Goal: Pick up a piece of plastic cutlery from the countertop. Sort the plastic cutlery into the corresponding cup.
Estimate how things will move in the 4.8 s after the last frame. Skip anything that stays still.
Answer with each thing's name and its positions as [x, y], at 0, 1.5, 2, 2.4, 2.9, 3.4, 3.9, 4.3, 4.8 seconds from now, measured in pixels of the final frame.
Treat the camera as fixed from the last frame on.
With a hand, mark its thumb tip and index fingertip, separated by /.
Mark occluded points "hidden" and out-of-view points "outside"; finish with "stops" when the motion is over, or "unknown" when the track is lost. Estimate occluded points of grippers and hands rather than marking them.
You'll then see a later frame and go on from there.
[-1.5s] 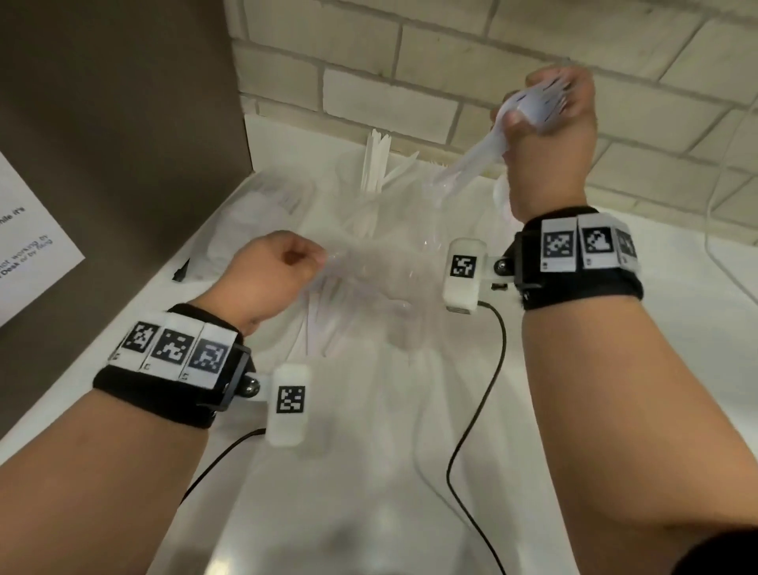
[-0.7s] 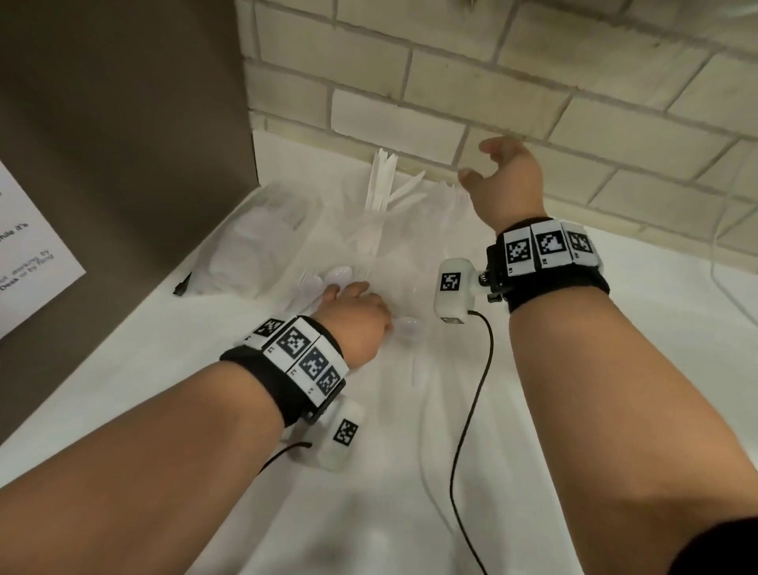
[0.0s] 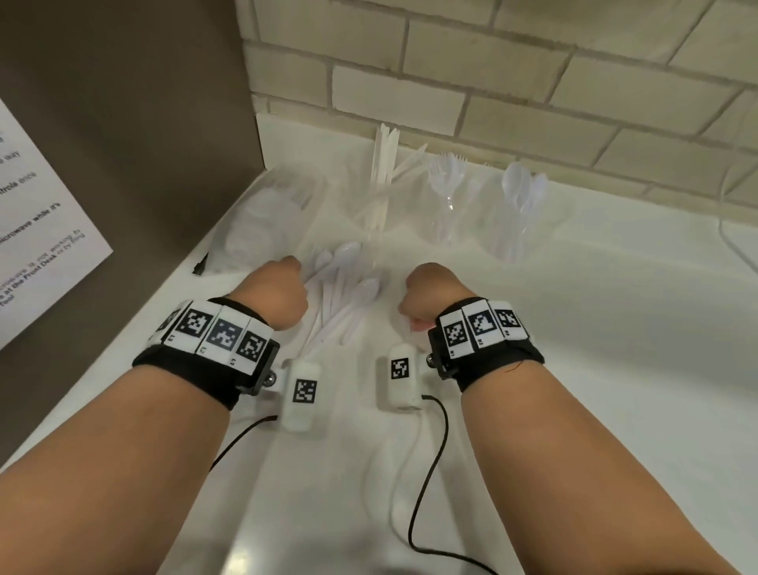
bunch of white plastic cutlery: [336, 290] [346, 258] [365, 160] [366, 176] [364, 193] [366, 210] [381, 171] [368, 167] [366, 184]
left hand: [297, 290]/[293, 277] [325, 294]/[349, 289] [328, 263]/[373, 295] [324, 271]/[354, 283] [282, 196]/[320, 202] [327, 237]/[332, 232] [315, 233]/[337, 254] [340, 249]/[366, 258] [323, 240]/[351, 240]
right hand: [408, 306]/[413, 315] [348, 297]/[355, 291] [334, 216]/[342, 179] [318, 220]/[330, 190] [326, 229]/[326, 216] [337, 238]/[344, 208] [348, 183]/[379, 145] [312, 194]/[335, 174] [303, 212]/[335, 162]

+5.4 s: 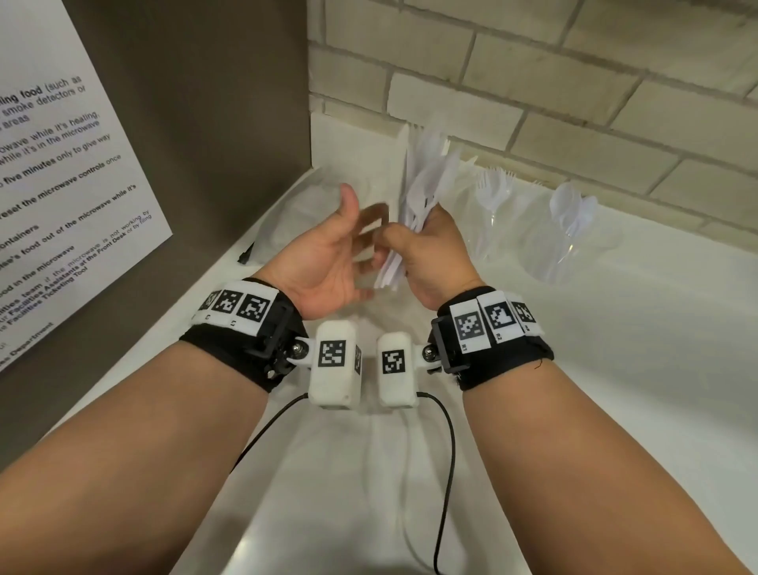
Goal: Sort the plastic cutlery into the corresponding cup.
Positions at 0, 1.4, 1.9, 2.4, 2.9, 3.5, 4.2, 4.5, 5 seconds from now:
bunch of white plastic cutlery: [415, 206] [350, 245] [335, 246] [360, 261] [381, 269] [385, 280] [379, 295] [378, 295] [378, 287]
white plastic knife: hidden [361, 274] [483, 125] [446, 185] stops
small bunch of white plastic forks: hidden hidden hidden hidden hidden [414, 234] [486, 185] [446, 226] [483, 218]
left hand: [366, 189]/[402, 218] [398, 237]/[385, 261] [364, 234]/[364, 254] [388, 256]/[401, 268] [412, 272]/[406, 283] [417, 289]/[429, 289] [404, 281]/[425, 283] [405, 273]/[429, 279] [403, 277]/[426, 270]
right hand: [379, 237]/[374, 225] [372, 215]/[395, 224] [537, 95]/[523, 91] [454, 120]/[464, 114] [425, 169]/[418, 182] [381, 231]/[387, 216] [477, 152]/[480, 140] [405, 239]/[412, 225] [457, 202]/[459, 198]

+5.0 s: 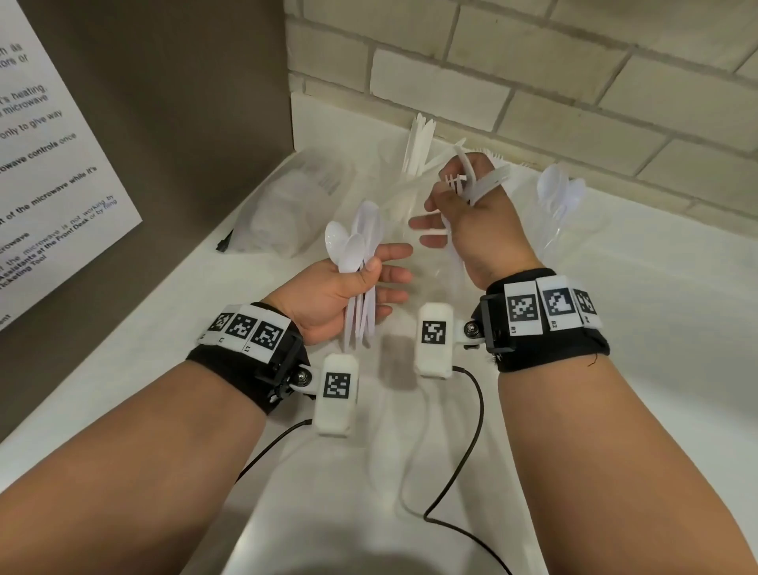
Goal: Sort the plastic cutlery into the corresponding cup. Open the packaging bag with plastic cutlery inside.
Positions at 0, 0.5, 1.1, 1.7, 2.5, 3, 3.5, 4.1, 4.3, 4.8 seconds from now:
bunch of white plastic cutlery: [359, 273] [376, 277] [372, 255] [385, 254] [491, 320] [480, 320] [476, 308] [719, 161] [619, 192] [609, 224]
small bunch of white plastic forks: [465, 199] [527, 167] [515, 143] [496, 185] stops
clear zip bag with dark zipper: [287, 206] [287, 206] [287, 206] [287, 206] [287, 206] [287, 206] [287, 206] [287, 206] [304, 193] [356, 241]
left hand: [385, 262]/[408, 255] [401, 258]/[410, 269] [401, 247]/[396, 259] [407, 237]/[414, 256] [493, 295]/[499, 315] [475, 297]/[479, 325] [492, 339]/[470, 327] [315, 229]/[299, 191] [307, 245]/[301, 212] [352, 321]/[347, 273]
right hand: [439, 183]/[441, 179] [497, 147]/[503, 141] [494, 126]/[517, 121] [497, 127]/[490, 114] [482, 244]/[479, 228] [464, 239]/[462, 236] [455, 260]/[455, 243] [696, 92]/[687, 66] [645, 143]/[634, 118] [569, 181]/[589, 159]

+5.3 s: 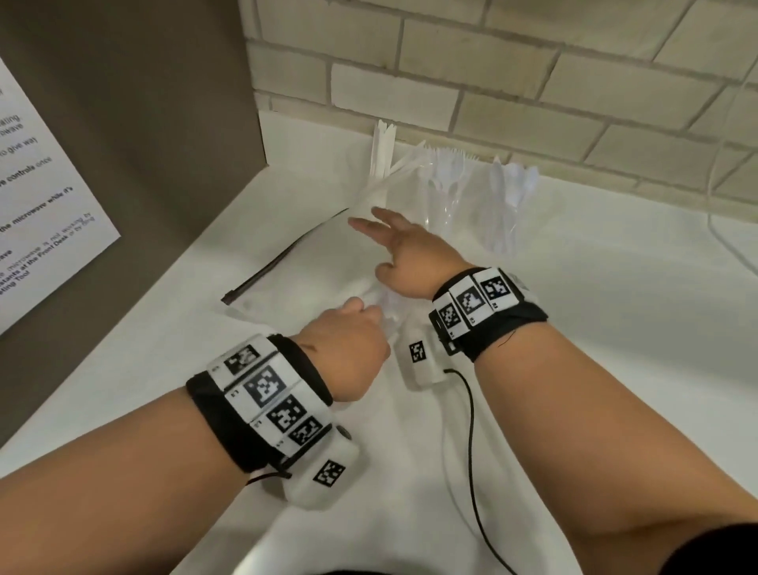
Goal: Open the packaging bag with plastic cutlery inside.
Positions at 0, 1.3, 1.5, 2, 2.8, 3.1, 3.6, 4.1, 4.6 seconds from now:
clear zip bag with dark zipper: [322, 279] [364, 279] [339, 277] [343, 275] [368, 281] [352, 285] [351, 301] [361, 300] [360, 289]
left hand: [363, 350]/[373, 358] [333, 206]/[324, 177] [263, 175]/[271, 153] [331, 137]/[302, 108] [342, 215]/[356, 223] [321, 248]/[345, 244] [318, 234]/[346, 247] [342, 243]/[321, 246] [298, 253]/[339, 258]
right hand: [383, 267]/[354, 219] [337, 202]/[336, 200] [416, 212]/[411, 212] [361, 210]/[363, 211] [417, 205]/[406, 215] [398, 268]/[371, 228] [373, 292]/[396, 258] [400, 253]/[374, 240] [416, 267]/[399, 229]

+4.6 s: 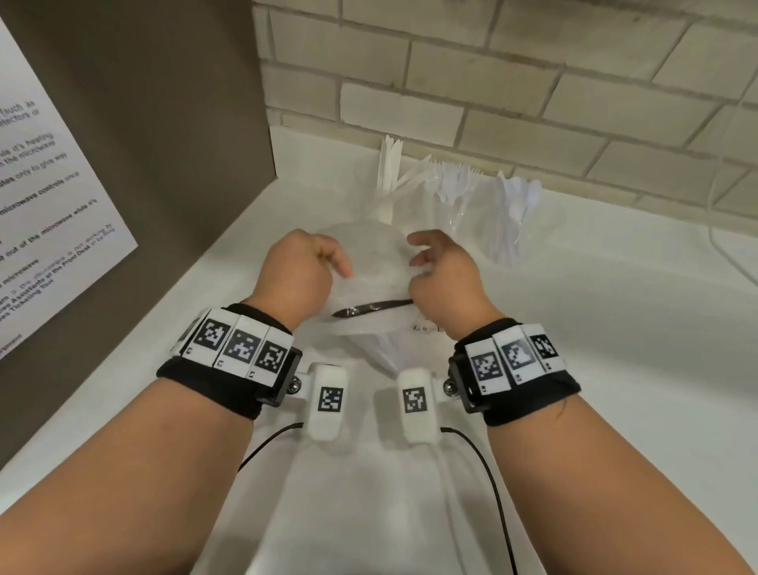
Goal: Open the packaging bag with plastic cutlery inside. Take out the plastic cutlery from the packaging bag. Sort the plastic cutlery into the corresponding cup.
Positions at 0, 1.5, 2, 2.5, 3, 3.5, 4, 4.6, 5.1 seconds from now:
clear zip bag with dark zipper: [373, 299] [350, 314] [350, 317] [355, 319] [346, 318] [353, 310] [379, 323] stops
bunch of white plastic cutlery: hidden [353, 294] [356, 296] [356, 304] [361, 299] [399, 244] [431, 155] [385, 217] [356, 229]
left hand: [309, 263]/[349, 269] [294, 307]/[331, 269] [292, 311]/[324, 267] [302, 325]/[333, 269] [297, 321]/[332, 271] [297, 299]/[335, 272] [362, 221]/[410, 248] [403, 234]/[396, 206] [392, 217]/[400, 239]
right hand: [423, 278]/[406, 241] [358, 304]/[376, 293] [357, 321]/[368, 292] [365, 325]/[366, 306] [371, 326]/[365, 306] [371, 260]/[372, 266] [378, 163]/[390, 145] [350, 233]/[340, 235] [335, 288]/[327, 281]

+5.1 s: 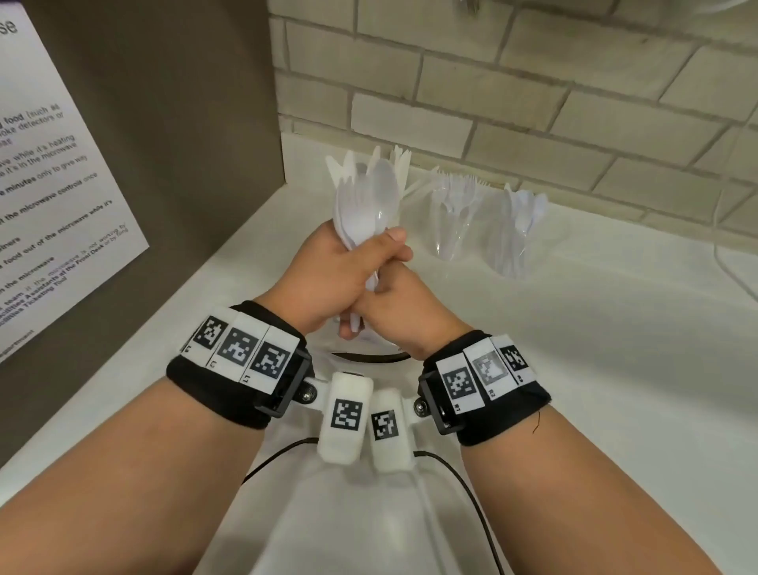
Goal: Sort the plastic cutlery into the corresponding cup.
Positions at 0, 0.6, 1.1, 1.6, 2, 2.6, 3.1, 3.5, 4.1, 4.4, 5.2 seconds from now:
bunch of white plastic cutlery: [365, 237] [353, 271] [362, 287] [366, 277] [348, 290] [309, 255] [301, 257] [310, 250] [356, 260] [344, 270] [346, 288]
few white plastic knives: hidden [391, 214] [439, 190] [391, 205] [436, 141] [415, 114] [382, 176] stops
small bunch of white plastic forks: hidden hidden hidden hidden hidden hidden hidden hidden [380, 259] [411, 237] [407, 245]
left hand: [401, 227]/[409, 248] [388, 274]/[401, 264] [388, 290]/[397, 271] [391, 290]/[386, 285] [381, 286]/[384, 287] [342, 225]/[344, 232] [333, 228]/[334, 232] [346, 223]/[345, 238] [383, 248]/[385, 228] [361, 243]/[379, 258] [344, 234]/[379, 275]
right hand: [343, 295]/[334, 288] [385, 212]/[384, 213] [390, 178]/[402, 197] [375, 197]/[381, 219] [449, 122]/[429, 132] [418, 115]/[411, 112] [399, 136]/[397, 128] [358, 133]/[354, 130] [387, 246]/[398, 232] [431, 192]/[434, 185] [393, 222]/[390, 222]

